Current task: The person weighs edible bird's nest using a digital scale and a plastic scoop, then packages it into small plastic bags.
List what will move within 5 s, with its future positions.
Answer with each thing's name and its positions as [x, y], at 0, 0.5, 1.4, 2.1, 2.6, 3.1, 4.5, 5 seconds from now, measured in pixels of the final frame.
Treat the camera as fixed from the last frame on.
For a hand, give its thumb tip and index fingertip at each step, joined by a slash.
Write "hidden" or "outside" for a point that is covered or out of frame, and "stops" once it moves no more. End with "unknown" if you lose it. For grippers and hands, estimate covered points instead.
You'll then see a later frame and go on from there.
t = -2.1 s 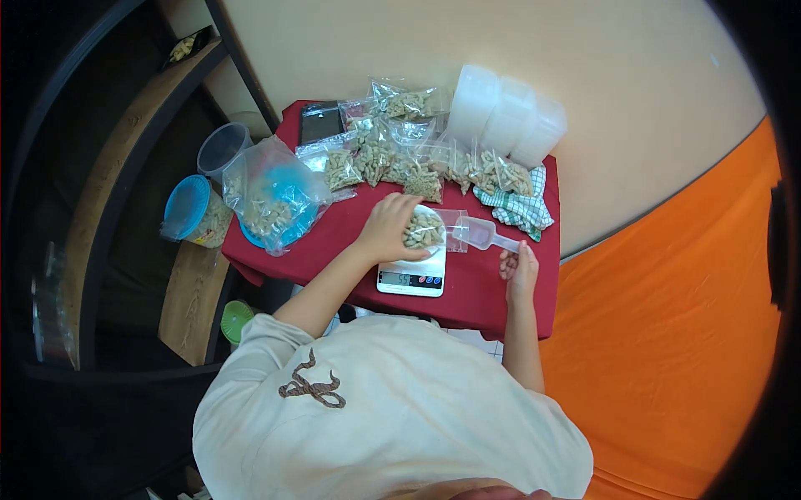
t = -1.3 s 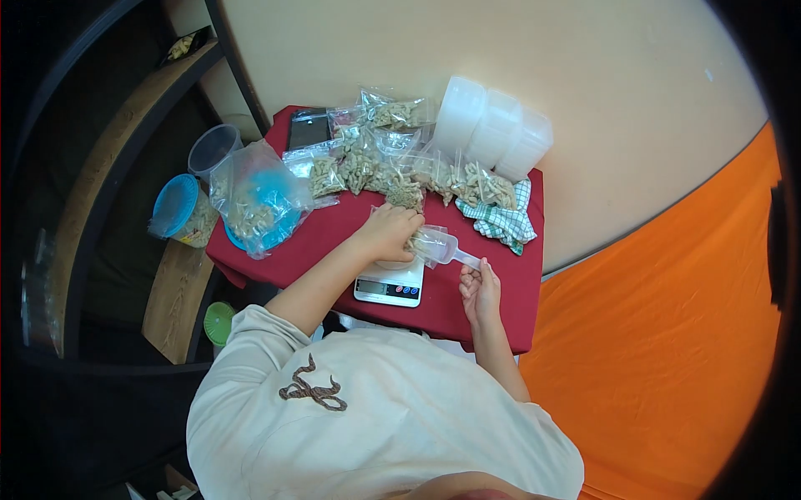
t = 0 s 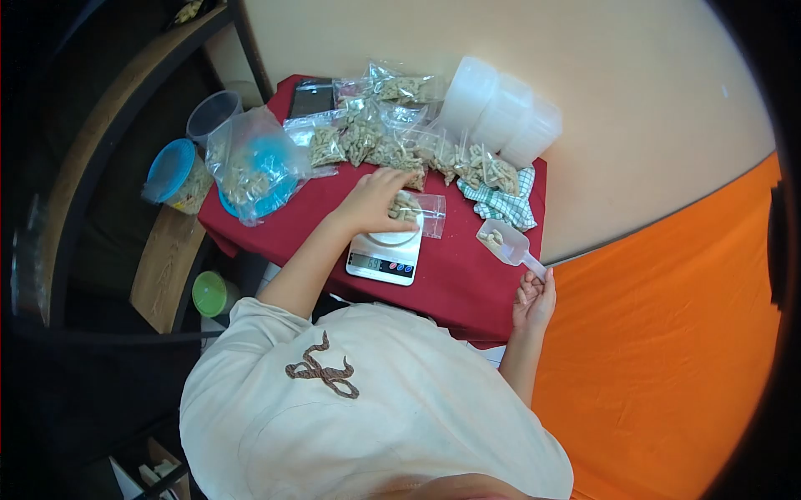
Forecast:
translucent plastic scoop: [508, 245] [451, 223] [260, 161] [234, 158] [249, 160] [239, 165] [359, 200] [494, 225]
left hand: [412, 226]/[413, 173] [271, 193]/[259, 172] [207, 176]/[196, 165] [216, 150]/[224, 141] [211, 151]/[220, 144] [209, 148]/[218, 140] [177, 147]/[157, 143] [326, 148]/[308, 111]
right hand: [555, 270]/[538, 271] [510, 242]/[494, 248] [270, 193]/[269, 184] [257, 154]/[249, 161] [281, 167]/[271, 172] [256, 159]/[250, 169] [415, 217]/[396, 220] [540, 249]/[525, 247]

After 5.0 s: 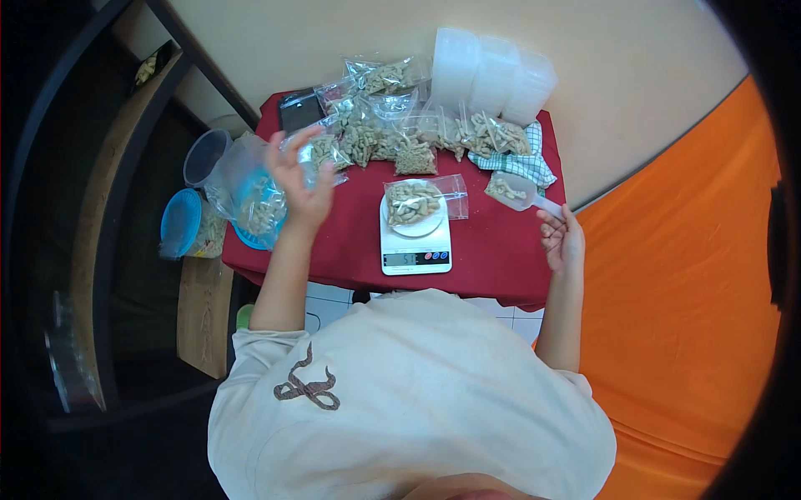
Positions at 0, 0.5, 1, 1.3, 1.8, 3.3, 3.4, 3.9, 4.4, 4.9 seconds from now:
small clear zip bag of bird's nest: [418, 201] [418, 201] [418, 201] [418, 201] [418, 201] [460, 227] [457, 229] [414, 228] [356, 223] [344, 232]
translucent plastic scoop: [517, 192] [501, 200] [311, 218] [271, 214] [280, 212] stops
left hand: [330, 163]/[300, 132] [397, 204]/[389, 172] [311, 246]/[291, 224] [304, 253]/[290, 230] [304, 232]/[325, 217] [459, 191]/[458, 195] [453, 192]/[455, 197] [397, 184]/[406, 191] [324, 181]/[339, 188] [313, 186]/[329, 196]
right hand: [567, 205]/[552, 207] [552, 202]/[540, 209] [359, 206]/[340, 220] [310, 210]/[293, 223] [345, 225]/[338, 233] [506, 207]/[510, 204] [503, 208]/[508, 204] [470, 214]/[478, 206] [400, 211]/[399, 204] [386, 221]/[379, 214]

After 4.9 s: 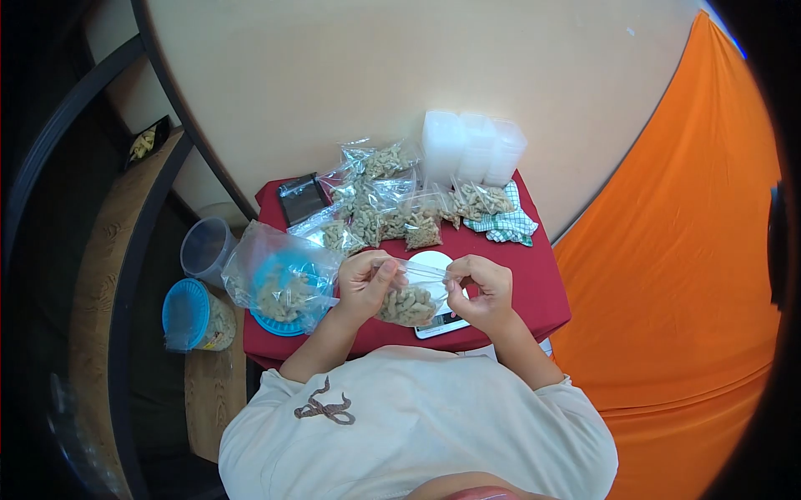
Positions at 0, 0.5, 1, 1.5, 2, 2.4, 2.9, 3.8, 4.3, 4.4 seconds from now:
small clear zip bag of bird's nest: [409, 300] [419, 302] [440, 307] [440, 303] [413, 303] [398, 308] [395, 290] [422, 315] stops
left hand: [392, 262]/[401, 270] [407, 266]/[412, 273] [430, 276]/[436, 282] [422, 296]/[427, 287] [399, 298]/[400, 290] [391, 296]/[391, 290] [382, 267]/[380, 271] [426, 289]/[426, 285] stops
right hand: [454, 282]/[451, 276] [456, 280]/[457, 275] [468, 280]/[469, 278] [458, 290]/[461, 284] [432, 291]/[432, 285] [407, 292]/[407, 287] [432, 280]/[431, 274] [449, 290]/[451, 287] [445, 293]/[446, 288] [442, 292]/[443, 288]

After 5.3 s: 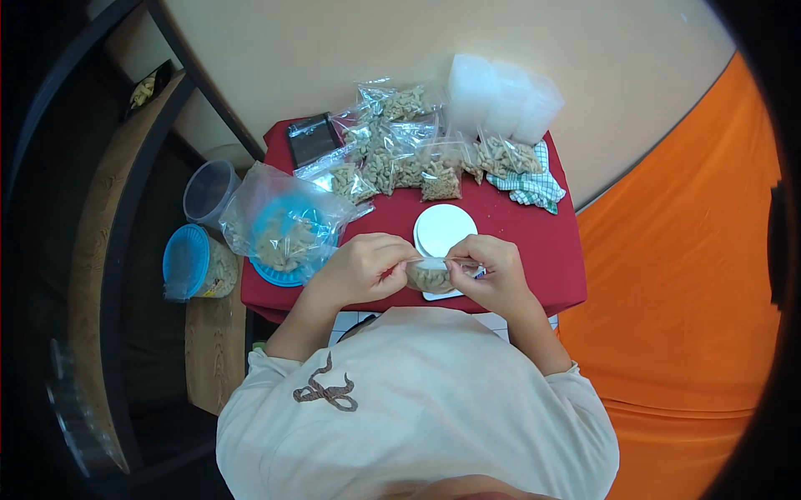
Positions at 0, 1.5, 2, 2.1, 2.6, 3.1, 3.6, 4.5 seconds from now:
small clear zip bag of bird's nest: [431, 275] [484, 286] [490, 294] [488, 293] [471, 293] [461, 289] [464, 286] [523, 288]
left hand: [401, 267]/[414, 257] [467, 285]/[455, 281] [468, 293]/[457, 288] [467, 293]/[456, 288] [461, 285]/[448, 279] [438, 281]/[427, 270] [427, 273]/[424, 264] [507, 283]/[498, 274]
right hand: [453, 266]/[453, 260] [503, 284]/[502, 277] [505, 286]/[502, 278] [505, 285]/[502, 278] [481, 281]/[481, 275] [481, 271]/[480, 266] [502, 277]/[501, 274] [535, 277]/[536, 274]

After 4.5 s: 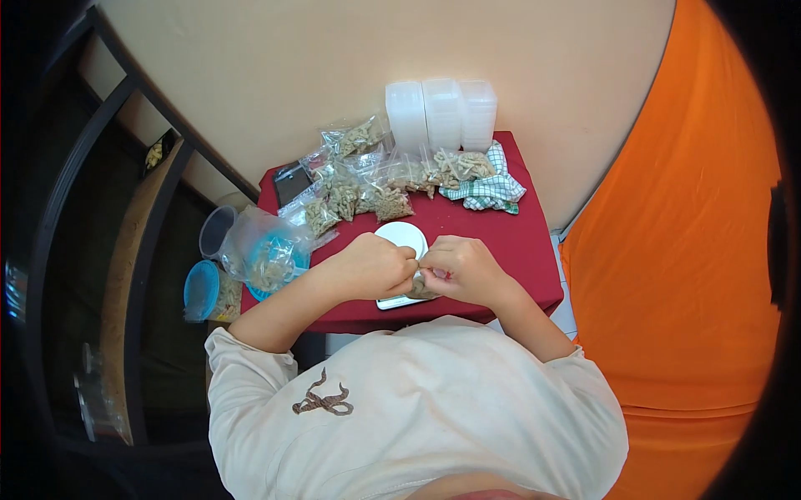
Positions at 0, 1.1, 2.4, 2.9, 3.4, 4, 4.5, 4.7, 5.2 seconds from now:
small clear zip bag of bird's nest: [421, 284] [436, 275] [313, 279] [303, 265] [305, 261] [307, 254] stops
left hand: [405, 280]/[395, 272] [445, 286]/[438, 262] [306, 264]/[314, 264] [296, 254]/[303, 254] [301, 251]/[306, 246] [303, 245]/[307, 239] [313, 251]/[308, 244] [315, 249]/[312, 243] [313, 243]/[315, 238]
right hand: [430, 272]/[431, 269] [453, 276]/[432, 220] [334, 270]/[332, 235] [333, 264]/[327, 229] [334, 254]/[334, 228] [332, 250]/[324, 226] [333, 249]/[334, 223] [333, 250]/[328, 228] [329, 245]/[334, 216]

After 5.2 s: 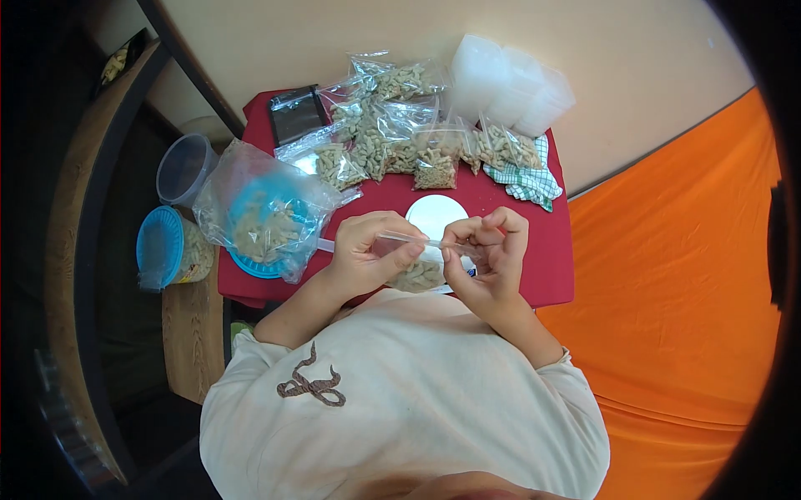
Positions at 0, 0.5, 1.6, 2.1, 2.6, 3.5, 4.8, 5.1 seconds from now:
small clear zip bag of bird's nest: [419, 271] [415, 268] [424, 274] [405, 271] [402, 274] [408, 230] [347, 94] [347, 94]
left hand: [421, 248]/[420, 239] [418, 254]/[418, 250] [434, 259]/[431, 262] [435, 254]/[429, 258] [437, 260]/[428, 261] [361, 266]/[310, 200] [282, 259]/[276, 234] [287, 267]/[283, 244]
right hand: [445, 255]/[483, 226] [437, 262]/[445, 227] [446, 264]/[459, 225] [450, 263]/[463, 228] [474, 273]/[489, 245] [425, 207]/[427, 178] [336, 206]/[330, 191] [336, 200]/[332, 195]

